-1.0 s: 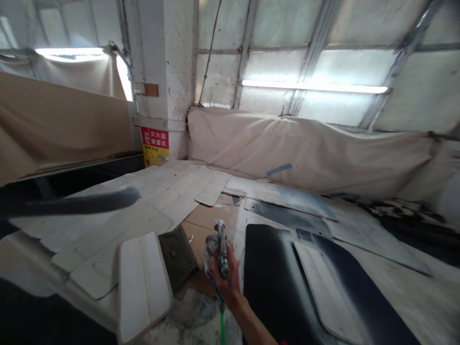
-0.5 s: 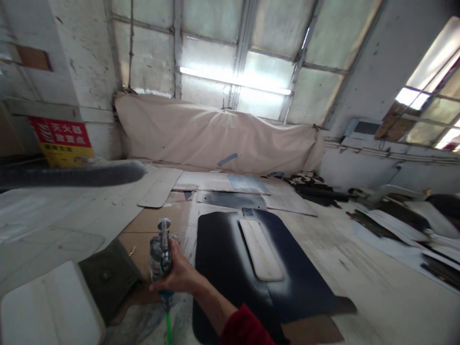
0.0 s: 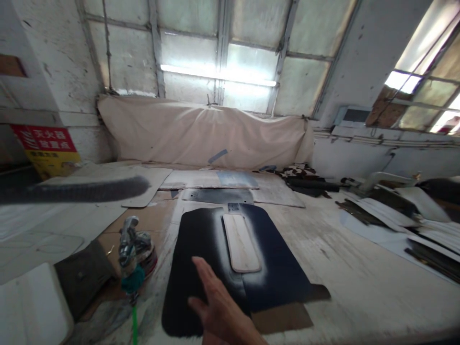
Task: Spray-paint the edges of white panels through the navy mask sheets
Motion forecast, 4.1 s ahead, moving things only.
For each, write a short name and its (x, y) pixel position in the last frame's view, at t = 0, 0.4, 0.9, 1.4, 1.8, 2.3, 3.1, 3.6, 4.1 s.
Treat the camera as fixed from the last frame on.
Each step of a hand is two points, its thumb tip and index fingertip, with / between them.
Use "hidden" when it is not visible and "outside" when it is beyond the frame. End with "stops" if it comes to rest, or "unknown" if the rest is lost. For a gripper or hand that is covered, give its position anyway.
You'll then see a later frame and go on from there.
black mask sheet: (198, 259) (203, 264) (200, 246) (197, 239) (194, 234) (189, 238) (192, 235) (203, 231) (221, 232)
navy mask sheet: (272, 259) (277, 256) (277, 253) (274, 250) stops
white panel with olive flap: (241, 242) (241, 242) (241, 242) (241, 242) (241, 242) (239, 244) (238, 239) (239, 228) hidden
left hand: (228, 329)/(229, 312) (230, 305)/(234, 306) (203, 242)/(203, 242) (186, 236)/(186, 238) (173, 240)/(169, 238) (165, 250)/(160, 247) (167, 244)/(165, 239) (185, 265)/(187, 256) (226, 236)/(225, 228)
right hand: (195, 304)/(196, 259) (277, 306)/(261, 295) (254, 294)/(247, 285) (228, 259)/(230, 261) (229, 259)/(232, 260) (227, 257)/(232, 258) (229, 235)/(230, 235) (244, 226)/(244, 226) unknown

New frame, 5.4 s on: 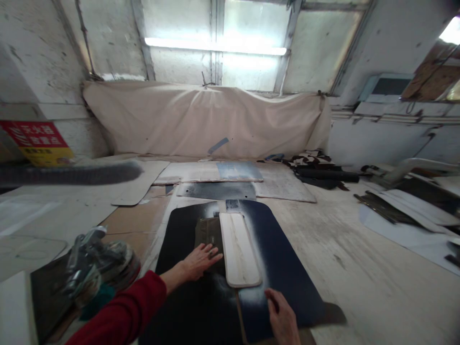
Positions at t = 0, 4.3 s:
navy mask sheet: (279, 266) (300, 284)
right hand: (270, 299)/(264, 292) (302, 333)/(289, 301)

